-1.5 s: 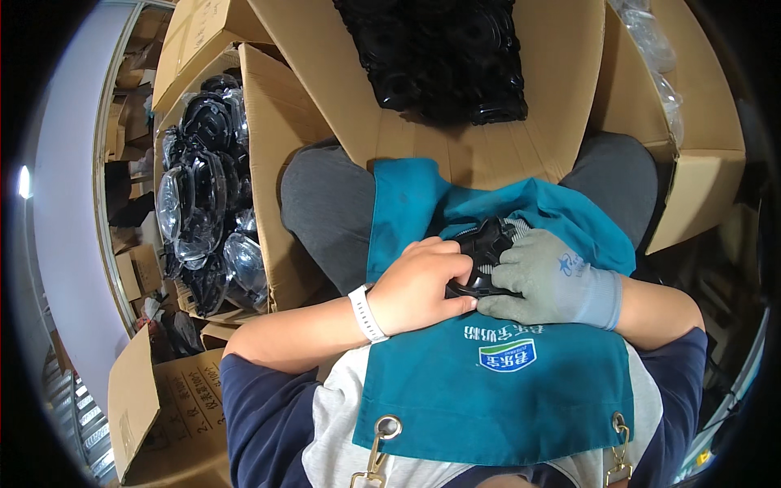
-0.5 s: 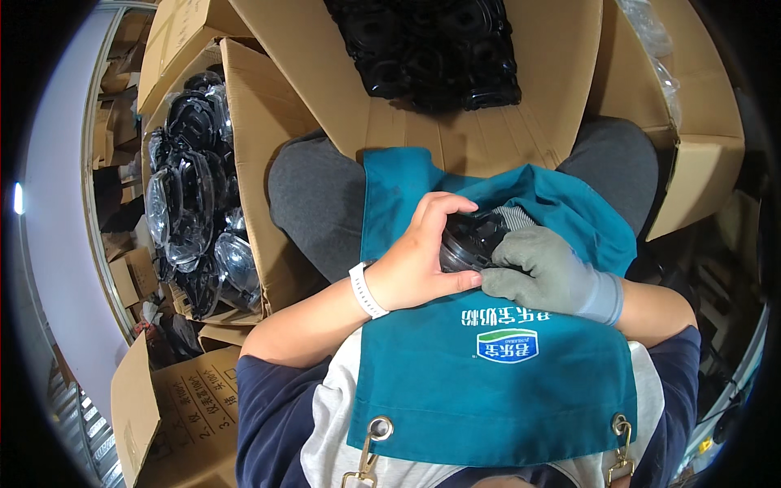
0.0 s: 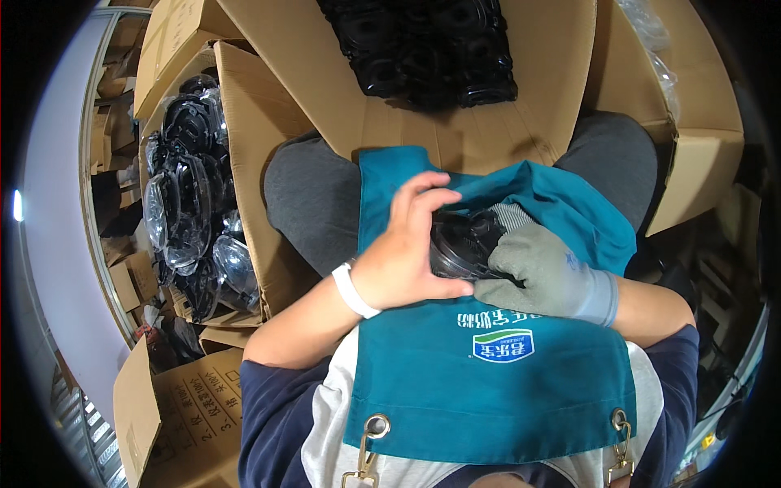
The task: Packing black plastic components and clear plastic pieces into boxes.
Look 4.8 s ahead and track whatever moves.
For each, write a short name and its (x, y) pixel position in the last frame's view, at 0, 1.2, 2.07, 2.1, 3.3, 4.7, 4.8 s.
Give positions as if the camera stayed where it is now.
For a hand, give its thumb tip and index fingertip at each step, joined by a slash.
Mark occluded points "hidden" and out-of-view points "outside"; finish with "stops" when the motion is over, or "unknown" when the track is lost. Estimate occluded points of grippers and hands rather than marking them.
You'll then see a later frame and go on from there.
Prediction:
black plastic housing with clear cover: (465, 245) (476, 159) (457, 208) (455, 210) (433, 224) (427, 189) (441, 225)
left hand: (467, 284)/(449, 191) (419, 221)/(422, 169) (445, 239)/(418, 184) (447, 229)/(412, 159) (438, 260)/(421, 211) (391, 197)/(384, 168) (423, 220)/(415, 189)
right hand: (482, 293)/(504, 277) (524, 182)/(533, 145) (468, 206)/(482, 178) (467, 207)/(481, 176) (460, 271)/(472, 243) (461, 201)/(454, 150) (450, 201)/(435, 161)

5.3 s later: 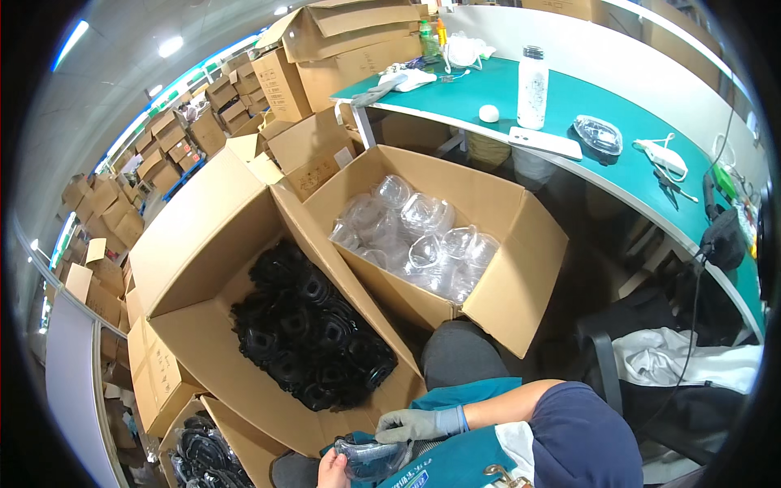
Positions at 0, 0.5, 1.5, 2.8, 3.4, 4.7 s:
black plastic housing with clear cover: (371, 457) (383, 466) (389, 466) (413, 470) stops
left hand: (341, 454)/(349, 443) (367, 460)/(373, 449) (365, 477)/(365, 474) (413, 487)/(399, 482) (422, 482)/(396, 477) outside/(403, 477)
right hand: (377, 438)/(378, 441) (355, 461)/(349, 446) (378, 455)/(390, 459) (420, 451)/(430, 456) (410, 428)/(423, 445) (427, 479)/(415, 466)

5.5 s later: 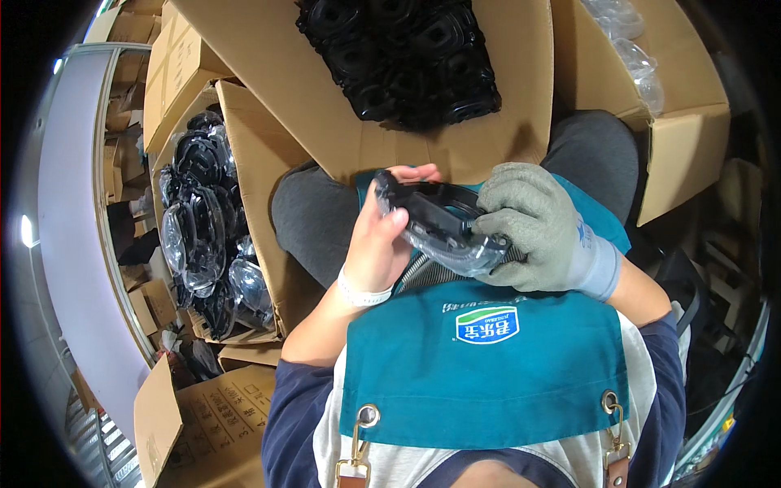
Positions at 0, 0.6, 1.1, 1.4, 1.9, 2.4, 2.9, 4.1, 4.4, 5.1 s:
black plastic housing with clear cover: (439, 224) (420, 231) (141, 241) (145, 241) (140, 249) (174, 256) hidden hidden hidden hidden
large cardboard box of black plastic parts: (397, 79) (397, 79) (397, 79) (397, 79) (397, 79) (397, 79) (363, 3) outside outside outside
left hand: (402, 210)/(417, 172) (364, 191)/(407, 180) (147, 233)/(123, 247) (146, 227)/(137, 255) (126, 269)/(137, 255) (180, 269)/(177, 280) (290, 156)/(253, 136) (264, 34)/(265, 43) (257, 52)/(254, 43) (260, 50)/(252, 52)
right hand: (485, 271)/(481, 220) (486, 273)/(481, 216) (430, 123)/(438, 75) (440, 161)/(442, 133) (445, 153)/(445, 132) (446, 147)/(451, 127) (448, 137)/(450, 113) (582, 147)/(590, 108) (564, 150)/(572, 115) unknown

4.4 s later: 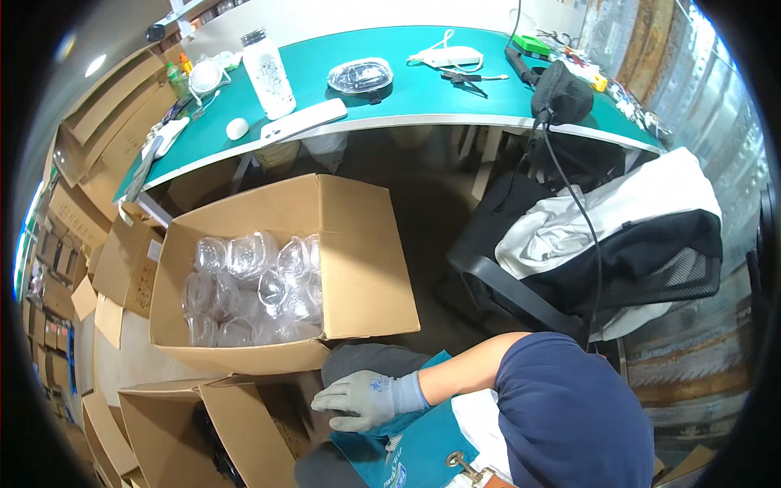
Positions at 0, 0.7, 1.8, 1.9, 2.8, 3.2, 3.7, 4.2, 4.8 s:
black mesh pouch: (563, 94) (563, 94) (591, 92) (596, 86) (534, 254) (486, 271) (475, 274) (473, 283) (503, 271)
left hand: outside outside (240, 484)/(235, 480) (241, 480)/(237, 476) (441, 233)/(500, 239) (474, 238)/(502, 228) (531, 274)/(528, 240) (457, 226)/(480, 215) (485, 236)/(465, 228)
right hand: (339, 423)/(318, 405) (531, 21)/(567, 22) (624, 79)/(611, 76) (631, 80)/(617, 74) (574, 212)/(558, 195) (504, 351)/(513, 308) (526, 288)/(495, 275) (532, 280)/(499, 279) (525, 268)/(493, 268)

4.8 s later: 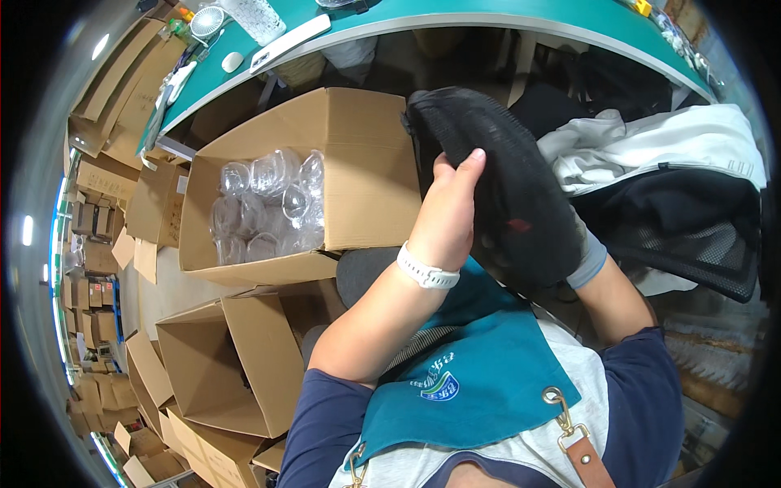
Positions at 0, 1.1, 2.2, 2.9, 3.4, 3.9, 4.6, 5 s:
black mesh pouch: (506, 189) (526, 182) (644, 21) (614, 10) (626, 19) stops
black cable: (634, 129) (634, 129) (634, 129) (634, 129) (634, 129) (634, 129) (634, 129) (631, 262)
left hand: (472, 145)/(463, 136) (407, 244)/(412, 219) (341, 371)/(340, 363) (350, 377)/(351, 371) (341, 362)/(342, 355) (334, 377)/(336, 369) (456, 399)/(491, 367) (650, 412)/(680, 387)
right hand: (532, 189)/(497, 184) (573, 179)/(521, 194) (627, 11)/(633, 14) outside/(634, 1) (322, 36)/outside (436, 297)/(435, 292) (502, 357)/(512, 345) (505, 345)/(513, 328)

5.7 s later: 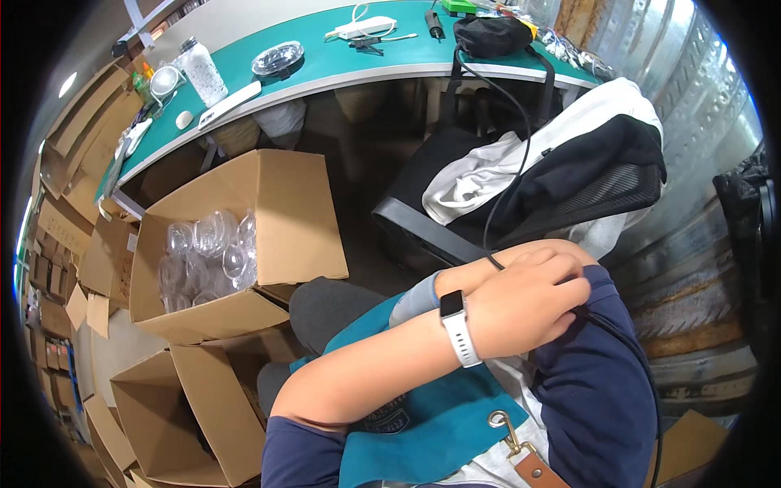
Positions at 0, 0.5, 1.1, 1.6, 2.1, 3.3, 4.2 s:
black cable: (574, 310) (422, 347) (460, 345) stops
white zip-up jacket: (549, 137) (549, 137) (581, 234) (626, 258) (595, 265) (556, 258) (603, 265)
left hand: (560, 319)/(581, 298) (436, 306)/(413, 306) (370, 317)/(367, 297) (461, 345)/(465, 337) (545, 280)/(556, 283) (511, 281)/(513, 267) (504, 309)/(506, 300)
right hand: (428, 332)/(432, 319) (450, 340)/(449, 333) (594, 227)/(596, 219) (645, 286)/(634, 270) (630, 303)/(630, 282) (535, 350)/(543, 331) (581, 285)/(573, 283)

